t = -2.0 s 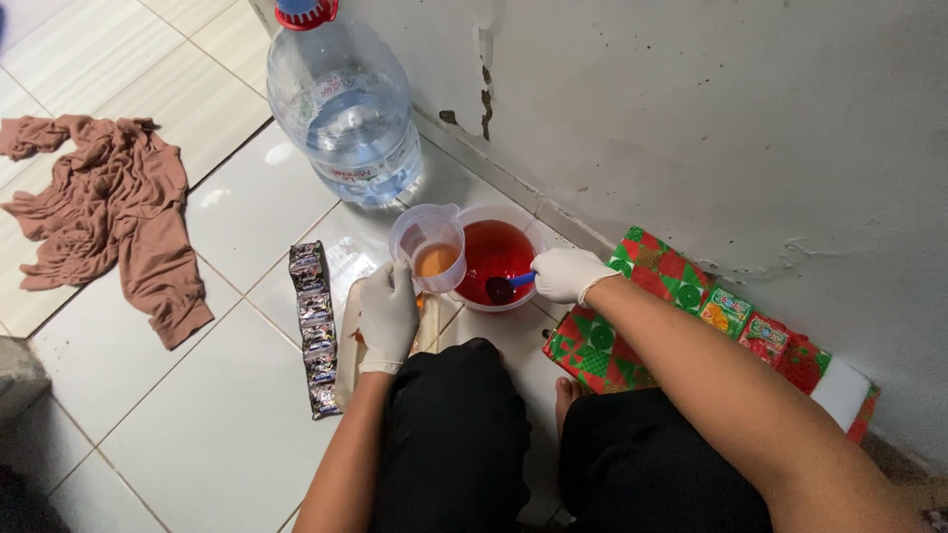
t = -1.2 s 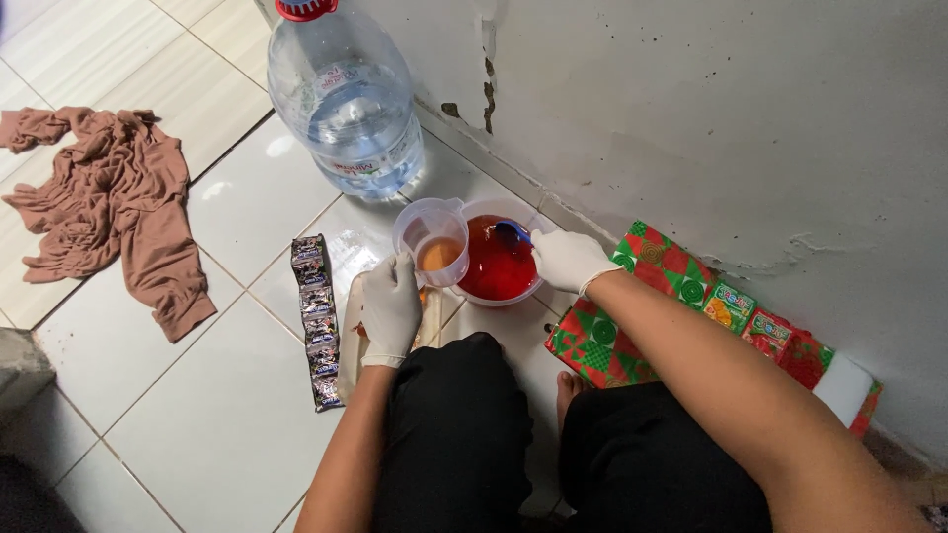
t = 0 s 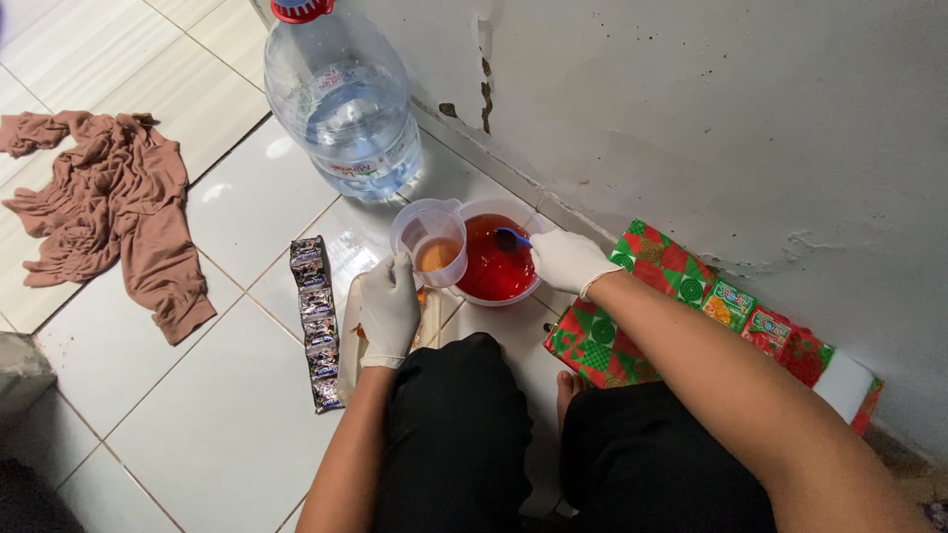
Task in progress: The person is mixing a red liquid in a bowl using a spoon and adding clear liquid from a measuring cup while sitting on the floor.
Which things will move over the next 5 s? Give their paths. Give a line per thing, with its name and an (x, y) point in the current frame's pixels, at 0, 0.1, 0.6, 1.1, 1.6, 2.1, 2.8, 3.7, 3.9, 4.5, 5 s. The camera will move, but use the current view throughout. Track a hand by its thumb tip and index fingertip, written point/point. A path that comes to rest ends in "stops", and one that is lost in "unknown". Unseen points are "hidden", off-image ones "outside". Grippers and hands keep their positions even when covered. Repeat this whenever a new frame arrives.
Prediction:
blue plastic spoon: (521, 240) (512, 240) (510, 276) (533, 254) (499, 239) (520, 276) (516, 238) (527, 274) (527, 273) (532, 246) (533, 250)
right hand: (536, 251)/(544, 257) (534, 255)/(535, 256) (540, 269)/(542, 273) (544, 255)/(553, 260) (525, 252)/(527, 251) (541, 266)/(551, 267) (531, 252)/(539, 253) (546, 268)/(557, 269) (546, 266)/(555, 266) (553, 253)/(558, 257) (553, 253)/(562, 258)

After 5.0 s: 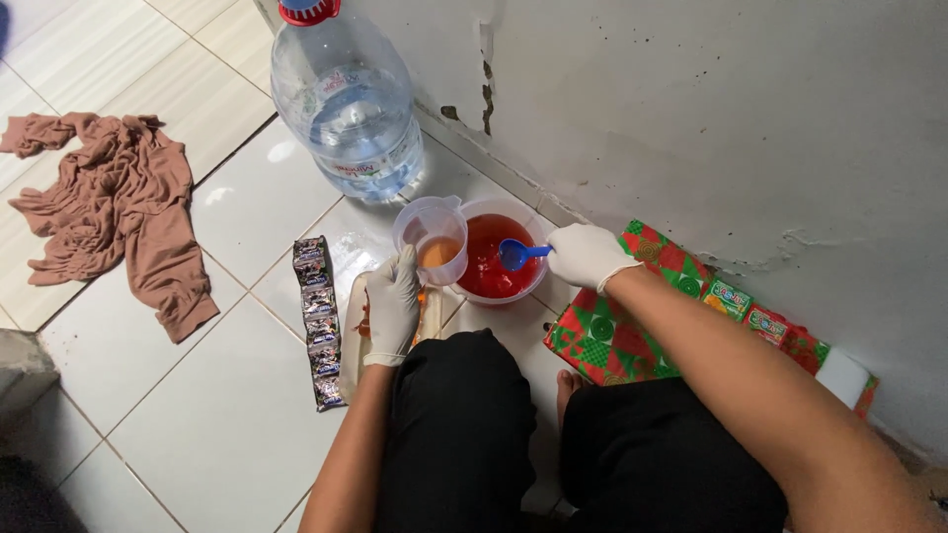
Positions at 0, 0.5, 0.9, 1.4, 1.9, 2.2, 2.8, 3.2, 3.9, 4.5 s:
blue plastic spoon: (533, 252) (539, 238) (542, 226) (537, 207) (490, 233) (479, 234) (476, 236) (473, 230) (480, 223) (476, 219)
right hand: (553, 254)/(562, 260) (569, 242)/(573, 252) (586, 231)/(576, 234) (595, 230)/(577, 219) (539, 252)/(528, 239) (533, 248)/(521, 239) (532, 254)/(520, 242) (539, 251)/(518, 231) (548, 244)/(518, 228) (548, 243)/(513, 220)

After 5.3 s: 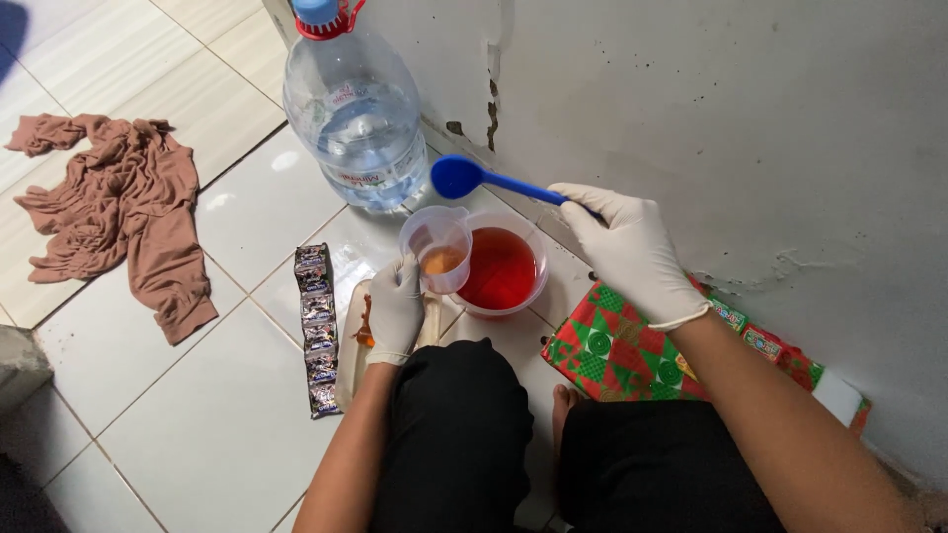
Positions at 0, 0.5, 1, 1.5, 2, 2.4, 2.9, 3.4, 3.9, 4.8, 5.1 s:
blue plastic spoon: (507, 184) (537, 223) (531, 245) (536, 262) (511, 284) (525, 249) (533, 274) (510, 288) (493, 260) (527, 286) (512, 293)
right hand: (569, 215)/(552, 194) (571, 230)/(563, 229) (561, 251)/(552, 253) (565, 270)/(555, 271) (533, 286)/(539, 293) (545, 262)/(554, 268) (549, 281)/(559, 288) (527, 285)/(534, 291) (512, 266)/(506, 261) (544, 282)/(554, 285) (527, 287)/(538, 289)

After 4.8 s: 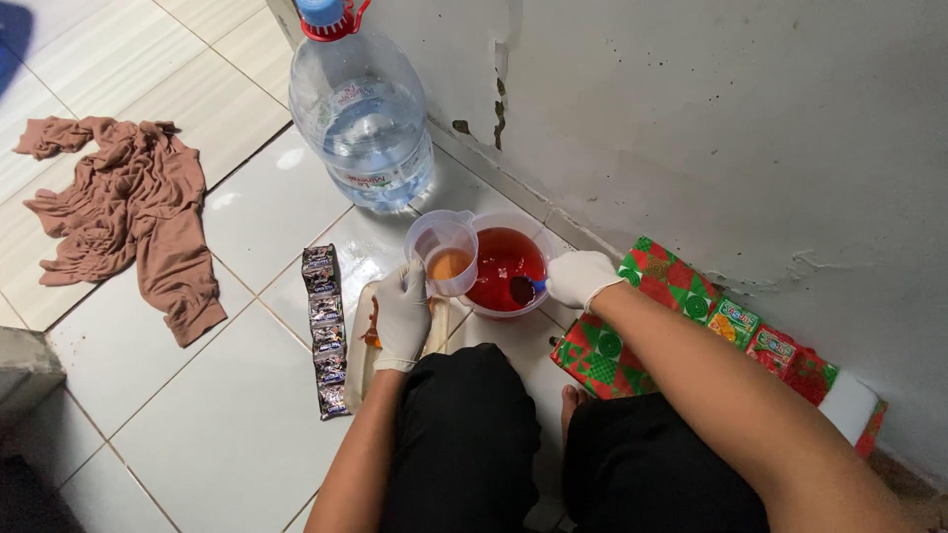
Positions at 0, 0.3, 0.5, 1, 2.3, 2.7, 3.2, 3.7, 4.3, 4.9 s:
blue plastic spoon: (536, 286) (520, 293) (506, 278) (535, 259) (534, 269) (545, 256) (561, 219) (526, 223) (486, 244) (497, 232)
right hand: (553, 282)/(563, 285) (536, 287)/(547, 289) (529, 275)/(535, 281) (557, 262)/(559, 270) (554, 269)/(561, 274) (571, 254)/(576, 261) (606, 230)/(595, 237) (578, 241)/(562, 234) (540, 259)/(522, 245) (561, 258)/(534, 235)

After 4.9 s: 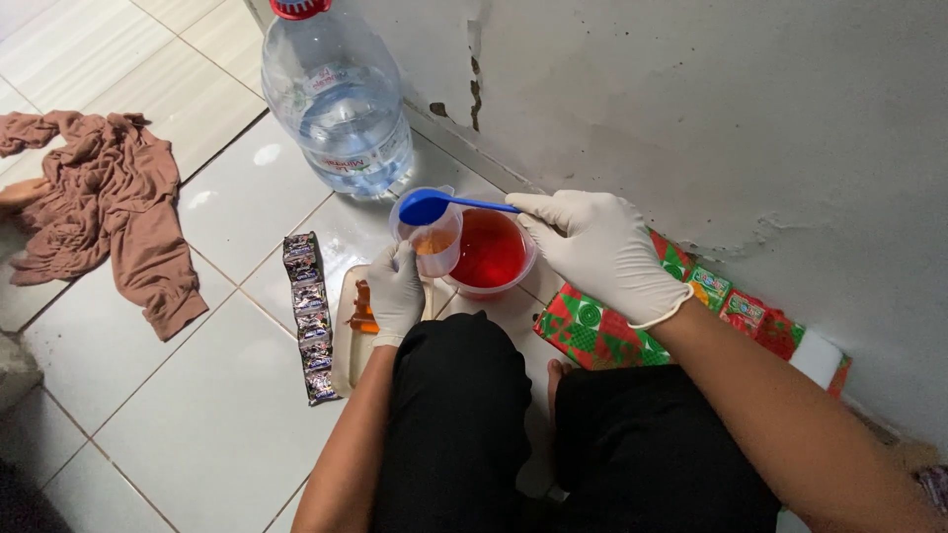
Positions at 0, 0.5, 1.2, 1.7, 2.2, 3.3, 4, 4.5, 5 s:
blue plastic spoon: (465, 201) (524, 198) (734, 229) (938, 319) outside (883, 376) (777, 276) (700, 244) (664, 226)
clear plastic measuring cup: (428, 232) (466, 225) (628, 213) (799, 291) (871, 380) (839, 375) (726, 270) (650, 239) (589, 220)
left hand: (412, 241)/(412, 272) (441, 225)/(446, 258) (598, 203)/(585, 240) (754, 278)/(734, 310) (817, 358)/(789, 383) (791, 351)/(766, 379) (695, 265)/(671, 295) (609, 229)/(595, 267) (552, 215)/(539, 256)
right hand: (528, 224)/(502, 203) (585, 229)/(564, 206) (780, 250)/(787, 237) outside outside (911, 356)/(870, 367) (793, 264)/(780, 295) (721, 202)/(712, 249) (711, 180)/(665, 229)

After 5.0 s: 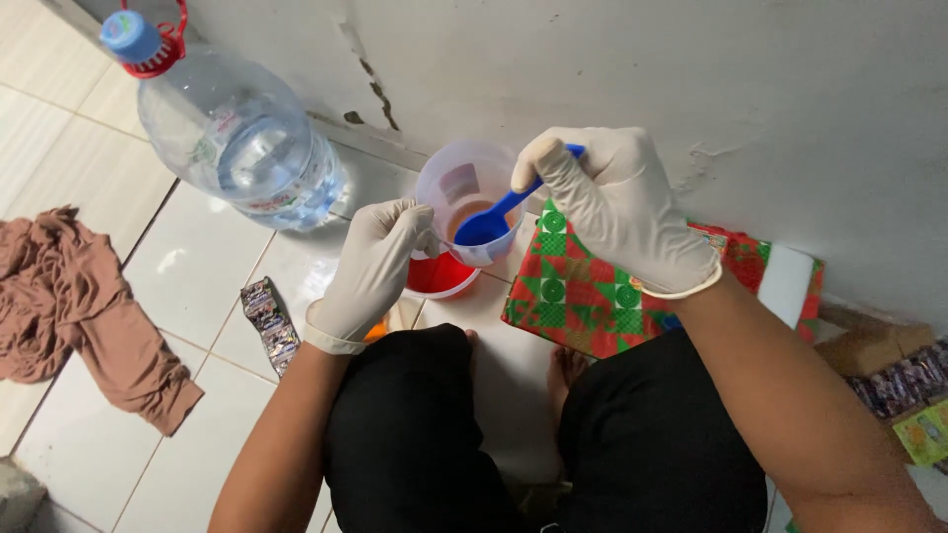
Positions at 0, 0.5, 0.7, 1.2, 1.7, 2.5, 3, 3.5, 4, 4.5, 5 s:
blue plastic spoon: (511, 200) (436, 191) (419, 193) (402, 176) (433, 125) (458, 234) (448, 223) (409, 229) (443, 258) (465, 237) (428, 214)
clear plastic measuring cup: (470, 203) (413, 210) (396, 213) (373, 227) (352, 253) (364, 259) (363, 263) stops
left hand: (429, 209)/(430, 254) (374, 227)/(381, 269) (356, 233)/(367, 273) (334, 247)/(355, 276) (319, 273)/(339, 299) (342, 275)/(350, 311) (344, 275)/(343, 319) (338, 273)/(339, 318) (333, 274)/(337, 317) (327, 277)/(334, 316) (327, 277)/(336, 313)
right hand: (534, 142)/(521, 200) (471, 151)/(465, 203) (453, 131)/(444, 182) (445, 121)/(436, 141) (510, 42)/(486, 77) (460, 209)/(463, 216) (445, 209)/(459, 217) (417, 227)/(421, 238) (450, 249)/(459, 262) (470, 221)/(483, 238) (446, 227)/(436, 220)

